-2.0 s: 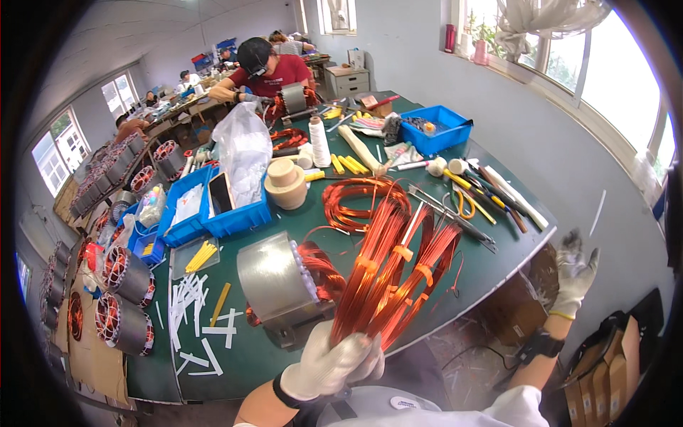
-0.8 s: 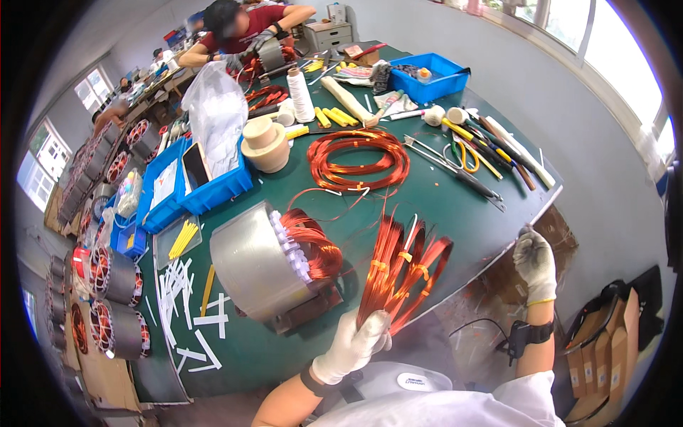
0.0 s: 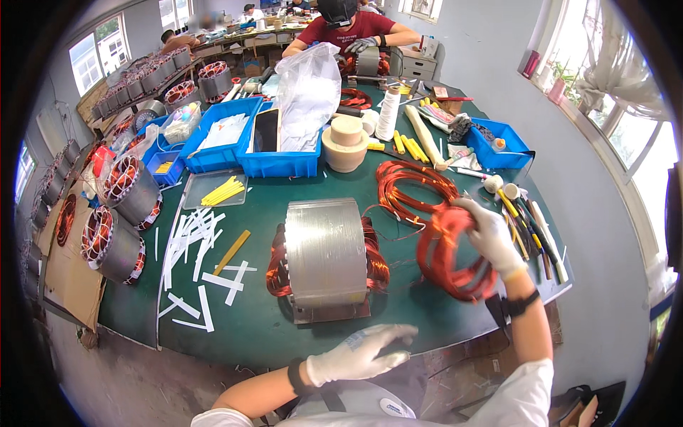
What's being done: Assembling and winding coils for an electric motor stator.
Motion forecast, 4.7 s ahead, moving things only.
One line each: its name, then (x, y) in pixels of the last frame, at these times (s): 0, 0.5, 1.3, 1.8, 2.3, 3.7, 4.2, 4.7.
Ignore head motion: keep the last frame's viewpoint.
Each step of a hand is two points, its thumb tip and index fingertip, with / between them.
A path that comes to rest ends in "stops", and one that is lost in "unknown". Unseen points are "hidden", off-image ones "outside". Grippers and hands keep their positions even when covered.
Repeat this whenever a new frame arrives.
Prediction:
large copper wire coil: (457, 256) (428, 229) (446, 299) (452, 305) (420, 361) (420, 286) (424, 311) (419, 311)
medium copper wire coil: (448, 251) (424, 225) (432, 238) (432, 238) (428, 234) (433, 227) stops
small copper wire coil: (463, 263) (432, 236) (477, 301) (479, 310) (440, 365) (471, 287) (501, 276) (562, 337)
left hand: (405, 360)/(411, 330) (401, 356)/(409, 333) (443, 358)/(444, 333) (425, 345)/(420, 349) (382, 405)/(375, 392) (412, 323)/(415, 321) (390, 331)/(392, 344) (376, 326)/(384, 339)
right hand: (469, 227)/(458, 206) (431, 204)/(415, 187) (470, 302)/(476, 286) (501, 322)/(479, 318) (457, 264)/(456, 238) (473, 333)/(465, 332) (560, 313)/(547, 306) (592, 323)/(591, 323)

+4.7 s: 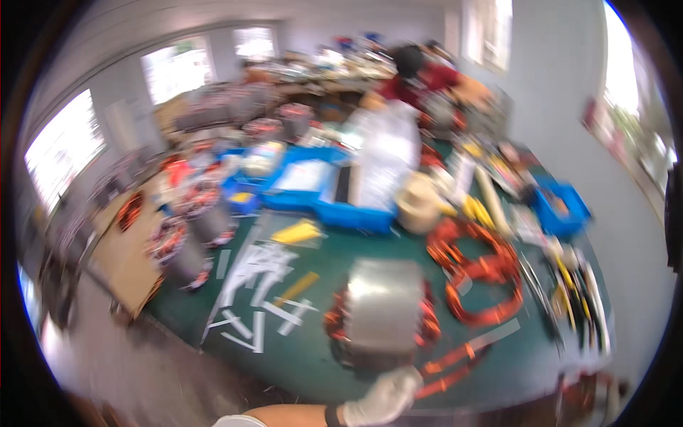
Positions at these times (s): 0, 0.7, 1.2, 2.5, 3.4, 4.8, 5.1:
large copper wire coil: (454, 368) (443, 366) (443, 359) (438, 368) (437, 367) (469, 357) (470, 370)
small copper wire coil: (585, 397) (558, 348) (519, 342) (530, 325) stops
left hand: (412, 378)/(417, 391) (394, 381)/(390, 396) (395, 375)/(393, 393) (371, 373)/(369, 396) (385, 359)/(377, 389) (418, 367)/(401, 406) (426, 385)/(404, 424)
right hand: (615, 381)/(614, 381) (596, 353)/(587, 361) (553, 357)/(546, 351) (483, 334)/(476, 319) (457, 338)/(449, 329) (500, 332)/(495, 325) (494, 345)/(494, 330)

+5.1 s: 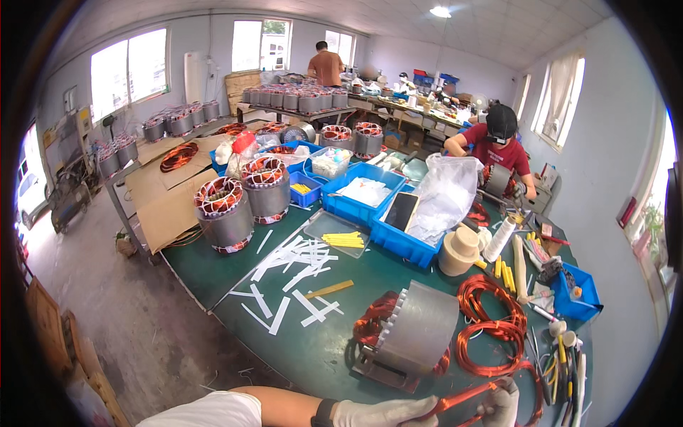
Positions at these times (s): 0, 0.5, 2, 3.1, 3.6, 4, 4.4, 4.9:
large copper wire coil: (470, 404) (458, 404) (441, 414) (449, 384) (468, 404) (477, 401) (484, 392) (471, 389)
left hand: (438, 398)/outside (427, 401)/(392, 422) (431, 411)/outside (421, 365)/(395, 403) (454, 422)/outside (451, 396)/outside (453, 378)/(425, 416) (451, 375)/(419, 409)
right hand: (492, 393)/(496, 380) (489, 393)/(497, 380) (454, 416)/(457, 404) outside/(445, 418) (441, 426)/(446, 423) outside (443, 426)/(464, 404) outside

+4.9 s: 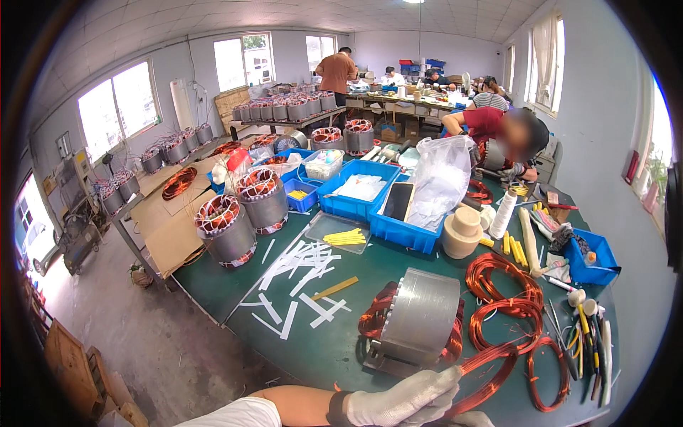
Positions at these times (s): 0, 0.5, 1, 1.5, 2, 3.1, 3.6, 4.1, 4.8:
large copper wire coil: (482, 379) (474, 386) (493, 370) (497, 376) (482, 361) (466, 357) (478, 370) (472, 384) (457, 394)
left hand: (454, 367)/(425, 404) (442, 371)/(416, 407) (463, 355)/(432, 396) (466, 364)/(440, 408) (439, 337)/(413, 384) (431, 326)/(408, 374) (430, 345)/(393, 384) (421, 353)/(389, 387) (416, 359)/(385, 387)
right hand: outside/(456, 422) (469, 421)/(474, 412) (452, 413)/(464, 400) (452, 414)/(463, 396) outside/(478, 426) (458, 420)/outside (511, 395)/(521, 379) (522, 370)/(520, 359) (462, 366)/(451, 361)

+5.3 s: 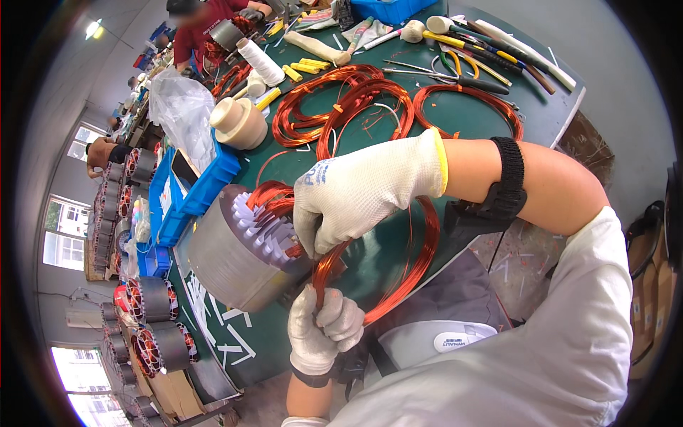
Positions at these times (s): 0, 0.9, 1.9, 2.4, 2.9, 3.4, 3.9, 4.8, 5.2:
large copper wire coil: (379, 258) (390, 270) (404, 254) (403, 232) (398, 237) (399, 232) (396, 247) (388, 187) (333, 155)
left hand: (300, 284)/(316, 325) (353, 305)/(371, 333) (418, 289)/(413, 281) (398, 297)/(400, 290) (380, 310)/(356, 288) (348, 277)/(327, 231) (349, 278)/(327, 241) (346, 270)/(327, 234) (211, 296)/(205, 271)
right hand: (328, 250)/(323, 251) (416, 256)/(369, 240) (394, 235)/(368, 239) (418, 299)/(408, 287) (405, 310)/(396, 300) (401, 322)/(384, 315) (404, 329)/(382, 317) (380, 266)/(353, 211) (341, 201)/(327, 130)

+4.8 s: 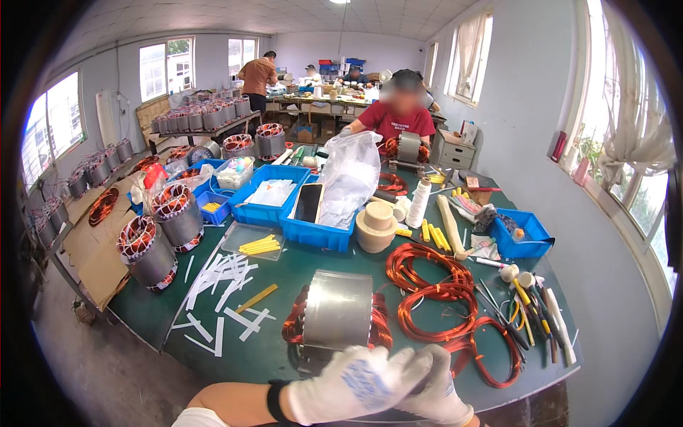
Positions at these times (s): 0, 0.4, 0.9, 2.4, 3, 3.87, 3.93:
large copper wire coil: (448, 358) (424, 316) (413, 329) (407, 324) (412, 329) (406, 336) (406, 335)
steel stator with partial copper windings: (337, 315) (337, 315) (334, 314) (306, 311) (321, 310) stops
left hand: (397, 380)/(409, 356) (298, 317)/(285, 289) (311, 281)/(312, 287) (241, 312)/(260, 286) (291, 322)/(307, 293) (258, 341)/(283, 310) (261, 340)/(286, 308)
right hand: (387, 392)/(415, 354) (407, 343)/(430, 298) (402, 352)/(414, 308) (393, 347)/(408, 302) (388, 351)/(412, 307) (377, 352)/(403, 318) (375, 349)/(402, 313)

